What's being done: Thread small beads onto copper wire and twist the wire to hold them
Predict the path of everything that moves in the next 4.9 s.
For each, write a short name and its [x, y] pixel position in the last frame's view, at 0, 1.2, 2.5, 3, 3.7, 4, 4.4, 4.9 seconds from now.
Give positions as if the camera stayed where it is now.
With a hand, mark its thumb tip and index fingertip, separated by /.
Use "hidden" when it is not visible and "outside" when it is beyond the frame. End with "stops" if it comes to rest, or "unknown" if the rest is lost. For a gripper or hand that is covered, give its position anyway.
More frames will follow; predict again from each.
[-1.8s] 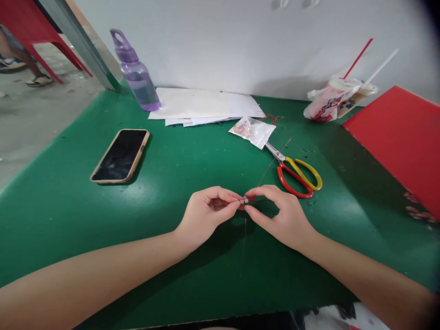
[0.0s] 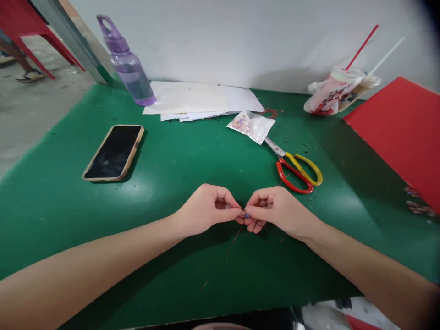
copper wire with small beads: [246, 215] [243, 198] [240, 203] [245, 200] [241, 205] [241, 205] [244, 201] [241, 200]
left hand: [244, 213]/[240, 213] [241, 199]/[238, 200] [240, 207]/[237, 207] [240, 202]/[238, 203] [240, 205]/[238, 206] [239, 206]/[238, 207] [240, 202]/[237, 203] [240, 201]/[237, 202]
right hand: [243, 209]/[247, 215] [256, 199]/[254, 206] [249, 206]/[243, 207] [252, 201]/[254, 198] [249, 203]/[247, 205] [249, 204]/[244, 207] [254, 203]/[252, 199] [249, 202]/[245, 201]

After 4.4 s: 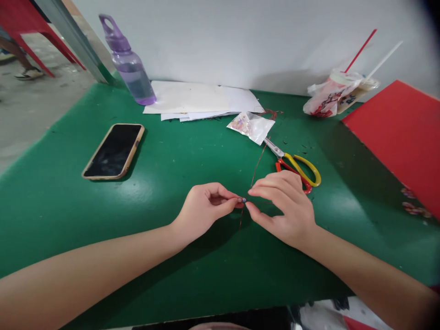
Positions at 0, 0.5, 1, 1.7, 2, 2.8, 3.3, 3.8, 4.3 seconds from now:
left hand: [240, 201]/[237, 202] [239, 200]/[237, 202] [240, 202]/[238, 203] [240, 204]/[239, 205] [241, 203]/[240, 203] [242, 206]/[241, 207] stops
right hand: [253, 202]/[252, 198] [248, 201]/[245, 200] [247, 203]/[244, 202] [247, 205]/[245, 207] [247, 205]/[247, 203] [248, 207]/[246, 209] [247, 207]/[246, 211] stops

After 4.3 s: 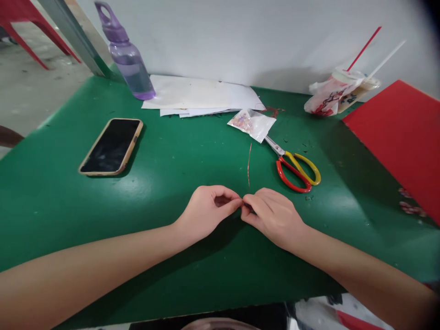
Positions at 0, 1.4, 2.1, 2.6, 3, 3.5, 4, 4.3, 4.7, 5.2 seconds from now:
left hand: [242, 200]/[243, 204] [239, 194]/[240, 195] [241, 195]/[241, 195] [241, 193]/[241, 195] [242, 192]/[240, 194] [238, 191]/[238, 193] [238, 193]/[235, 196] [238, 193]/[234, 197] stops
right hand: [247, 204]/[249, 210] [250, 202]/[256, 193] [249, 204]/[256, 195] [251, 199]/[253, 192] [249, 202]/[250, 200] [256, 199]/[252, 203] [261, 199]/[253, 204] [259, 199]/[251, 204] [257, 201]/[249, 203] [252, 205]/[248, 206]

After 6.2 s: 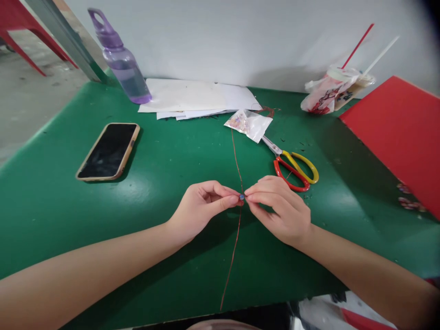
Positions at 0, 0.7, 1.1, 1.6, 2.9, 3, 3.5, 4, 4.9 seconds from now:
right hand: [252, 202]/[251, 203] [251, 198]/[248, 201] [254, 199]/[252, 205] [254, 197]/[251, 206] [253, 199]/[251, 212] [253, 199]/[252, 212] [254, 200]/[253, 210] [252, 201]/[253, 206] [253, 203]/[248, 207]

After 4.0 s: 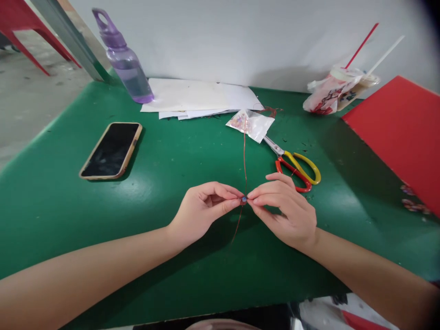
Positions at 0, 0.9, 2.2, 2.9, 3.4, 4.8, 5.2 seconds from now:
copper wire with small beads: [244, 199] [242, 202] [245, 209] [241, 197] [239, 196] [245, 201] [245, 197]
left hand: [239, 203]/[237, 202] [238, 202]/[232, 204] [240, 211]/[235, 211] [233, 197]/[232, 197] [232, 195]/[231, 197] [240, 203]/[236, 204] [239, 199]/[239, 197]
right hand: [254, 201]/[256, 207] [255, 203]/[251, 207] [256, 213]/[251, 218] [253, 203]/[248, 198] [252, 201]/[247, 195] [250, 204]/[248, 201] [252, 201]/[247, 198]

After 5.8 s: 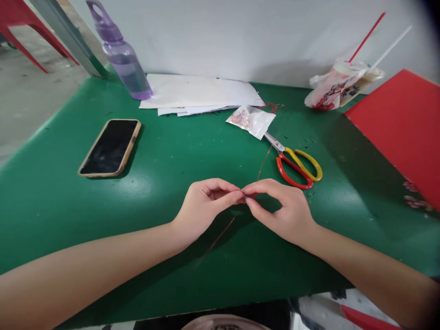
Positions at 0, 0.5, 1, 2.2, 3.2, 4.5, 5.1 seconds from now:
left hand: [243, 195]/[241, 194] [240, 190]/[238, 192] [242, 196]/[239, 198] [240, 192]/[240, 195] [244, 206]/[242, 206] [248, 204]/[242, 211] [247, 207]/[242, 214]
right hand: [251, 200]/[245, 195] [247, 202]/[250, 184] [245, 204]/[244, 192] [249, 206]/[241, 189] [258, 193]/[256, 192] [246, 197]/[239, 202] [246, 196]/[236, 196]

